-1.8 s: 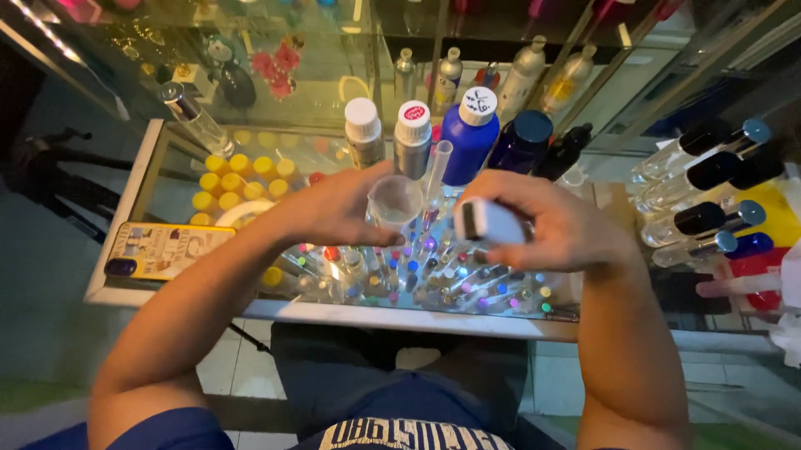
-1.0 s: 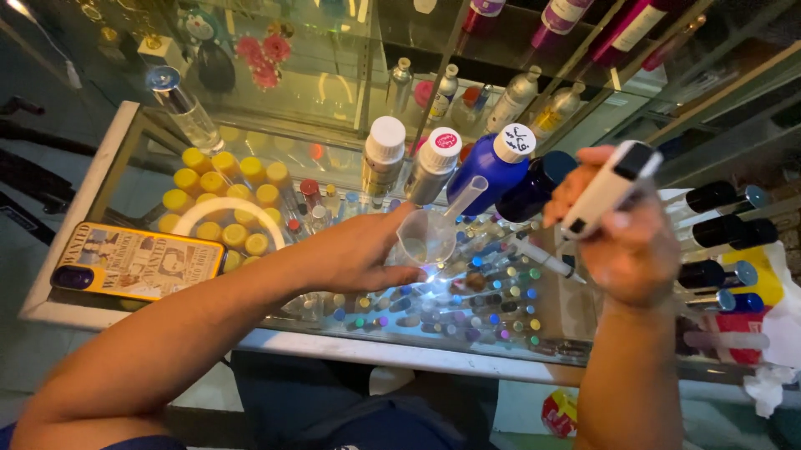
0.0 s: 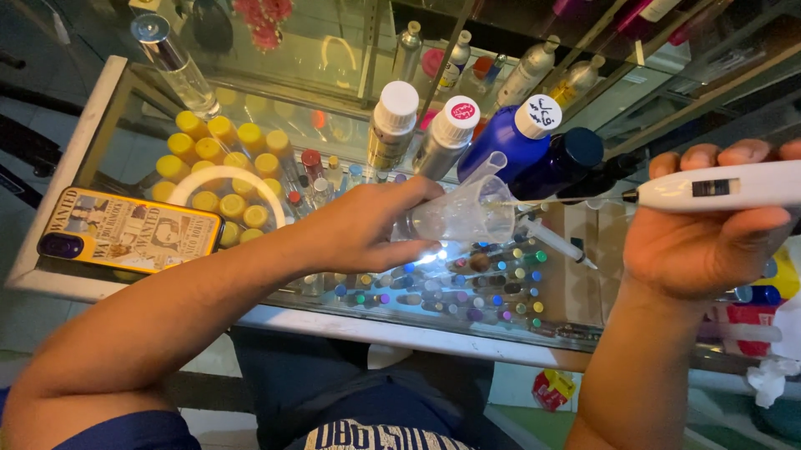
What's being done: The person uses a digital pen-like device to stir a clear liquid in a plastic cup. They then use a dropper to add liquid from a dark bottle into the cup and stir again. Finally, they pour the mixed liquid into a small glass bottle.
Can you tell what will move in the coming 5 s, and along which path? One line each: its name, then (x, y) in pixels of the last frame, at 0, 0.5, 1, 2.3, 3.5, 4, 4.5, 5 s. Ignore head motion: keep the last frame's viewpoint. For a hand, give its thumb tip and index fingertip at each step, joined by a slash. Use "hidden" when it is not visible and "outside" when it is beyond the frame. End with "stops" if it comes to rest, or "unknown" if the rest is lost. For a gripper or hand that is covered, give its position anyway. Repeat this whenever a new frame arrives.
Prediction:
white handheld electric mixer: (726, 189) (680, 199) (655, 202) (690, 205) (623, 204) (684, 205) (653, 203) (618, 205)
clear plastic measuring cup: (463, 215) (464, 226) (472, 231) (479, 225) stops
left hand: (433, 251)/(441, 209) (432, 258)/(458, 207) (422, 265)/(434, 222) (439, 270)/(463, 223) (428, 306)/(464, 225) stops
right hand: (750, 220)/(763, 155) (703, 227)/(720, 162) (656, 231)/(674, 167) (710, 237)/(728, 170) (614, 237)/(639, 174) (725, 237)/(725, 168) (657, 236)/(677, 171) (609, 241)/(635, 177)

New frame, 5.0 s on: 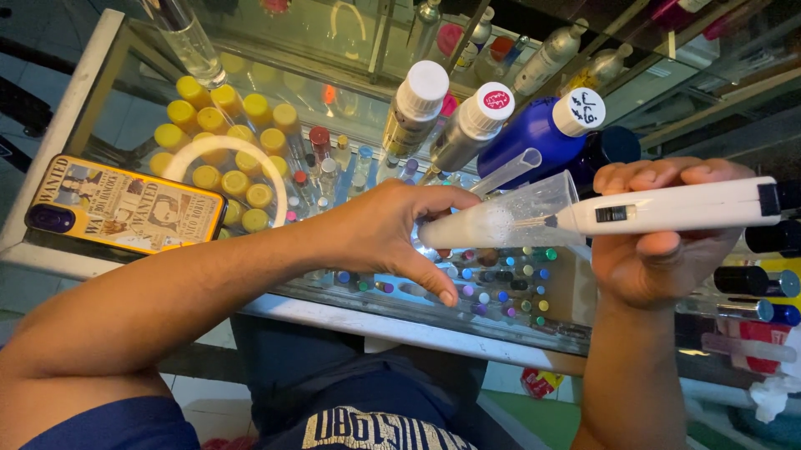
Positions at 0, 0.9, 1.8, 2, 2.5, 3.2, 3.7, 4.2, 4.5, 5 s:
white handheld electric mixer: (670, 209) (698, 212) (712, 213) (716, 215) (679, 211) (716, 213) (684, 211) (652, 213) (690, 211) (711, 208)
right hand: (656, 247)/(691, 179) (691, 246)/(729, 181) (720, 248)/(754, 179) (736, 252)/(762, 181) (663, 248)/(698, 183) (736, 252)/(759, 181) (669, 249)/(706, 182) (635, 250)/(673, 184) (678, 248)/(714, 182) (727, 243)/(750, 178)

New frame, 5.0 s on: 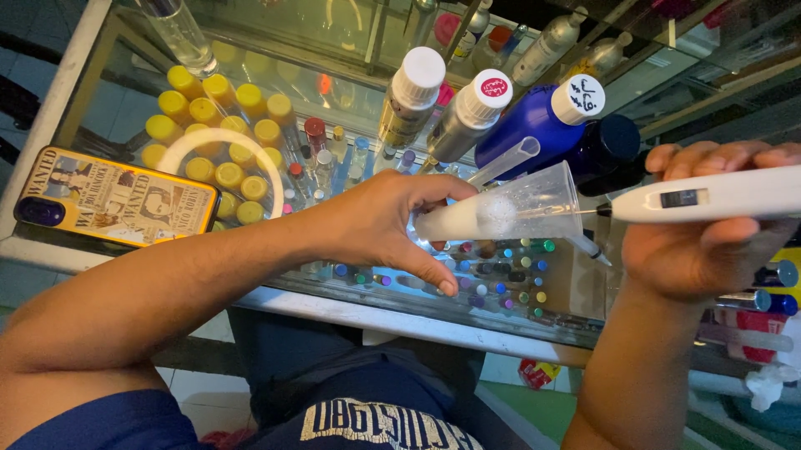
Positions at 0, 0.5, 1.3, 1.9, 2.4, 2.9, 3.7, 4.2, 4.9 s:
white handheld electric mixer: (716, 198) (663, 196) (720, 201) (659, 197) (683, 195) (717, 200) (689, 199) (723, 203) (662, 198)
right hand: (732, 233)/(756, 166) (649, 236)/(685, 166) (753, 237)/(768, 165) (645, 238)/(683, 169) (668, 234)/(703, 169) (736, 237)/(762, 166) (684, 235)/(718, 169) (753, 241)/(773, 170) (651, 236)/(687, 171)

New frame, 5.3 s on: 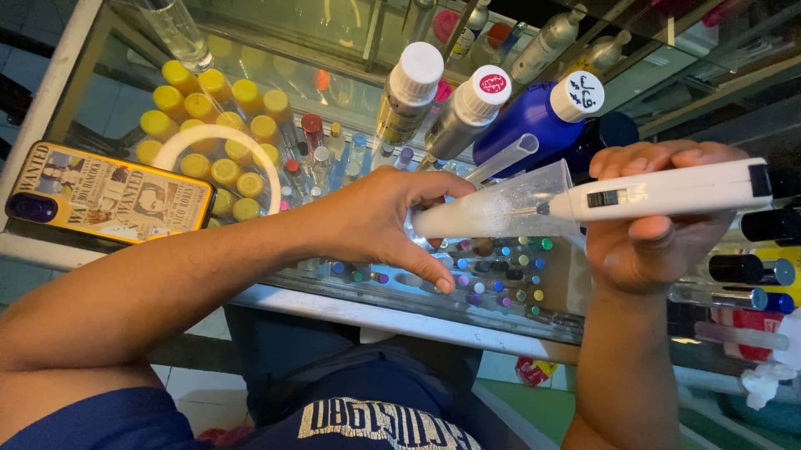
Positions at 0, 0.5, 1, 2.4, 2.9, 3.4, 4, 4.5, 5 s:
white handheld electric mixer: (660, 193) (729, 198) (682, 194) (733, 196) (768, 202) (799, 207) (792, 194) stops
left hand: (446, 289)/(481, 212) (446, 289)/(483, 207) (444, 291)/(485, 209) (446, 289)/(479, 214) (448, 279)/(483, 200) stops
right hand: (644, 233)/(681, 164) (768, 235)/(768, 164) (668, 232)/(706, 166) (770, 234)/(778, 161) unknown

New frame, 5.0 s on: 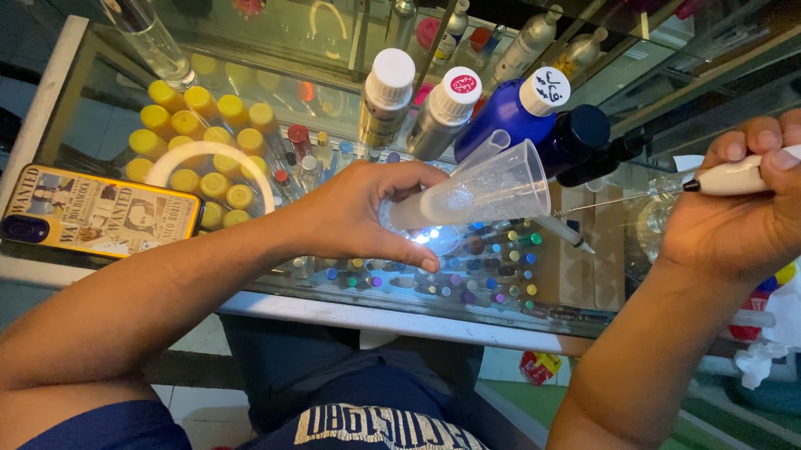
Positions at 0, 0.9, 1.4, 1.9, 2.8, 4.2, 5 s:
white handheld electric mixer: (748, 174) (494, 237) (493, 235) (501, 239) (559, 250) stops
clear plastic measuring cup: (474, 194) (462, 151) (469, 182) (435, 175) (414, 176) (426, 175) (423, 174)
small clear glass spray bottle: (666, 186) (666, 186) (666, 186) (666, 186) (666, 186) (688, 185) (658, 198)
black bottle cap: (743, 165) (743, 165) (743, 165) (743, 165) (743, 165) (750, 168) (712, 183)
left hand: (430, 268)/(461, 194) (434, 223)/(453, 182) (439, 240)/(452, 197) (424, 217)/(433, 179) (423, 217)/(420, 129) (435, 217)/(443, 129) (431, 214)/(443, 129)
right hand: (764, 156)/(796, 146) (490, 260)/(473, 217) (492, 258)/(482, 216) (502, 232)/(502, 212) outside (750, 185)/(783, 168) (707, 194)/(721, 156)

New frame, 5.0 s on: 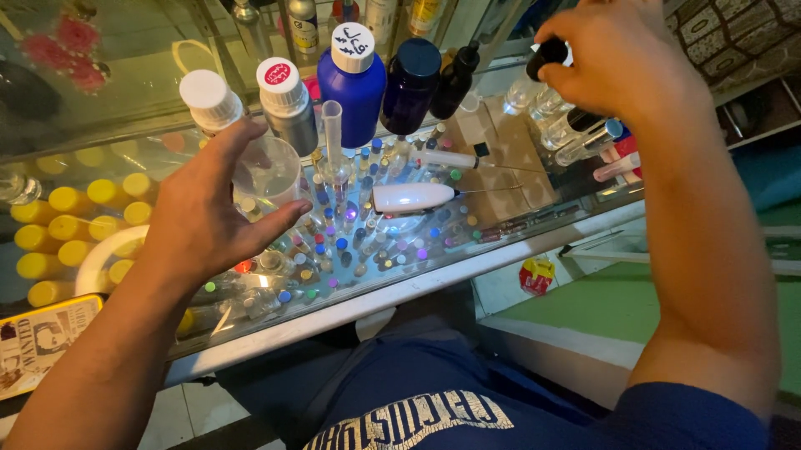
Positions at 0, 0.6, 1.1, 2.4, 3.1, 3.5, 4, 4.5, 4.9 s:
clear plastic measuring cup: (267, 179) (266, 182) (256, 177) (246, 178) (206, 186) stops
small clear glass spray bottle: (522, 91) (497, 133) (470, 162) (448, 196) (346, 211) (341, 243) (342, 232) (337, 244) (334, 245)
black bottle cap: (547, 59) (516, 102) (525, 145) (469, 179) (367, 204) (365, 241) (380, 202) (385, 187) (377, 195)
left hand: (299, 211)/(259, 128) (297, 207)/(258, 141) (292, 195)/(244, 135) (268, 191)/(219, 146) (327, 265)/(308, 240) (347, 257)/(329, 216) (331, 242)/(320, 234) (336, 252)/(324, 239) (339, 254)/(326, 238)
right hand: (542, 71)/(540, 31) (508, 126)/(511, 78) (487, 170)/(528, 116) (460, 203)/(462, 160) (350, 235)/(341, 202) (338, 267)/(334, 229) (355, 232)/(363, 197) (379, 210)/(372, 196) (379, 205)/(375, 201)

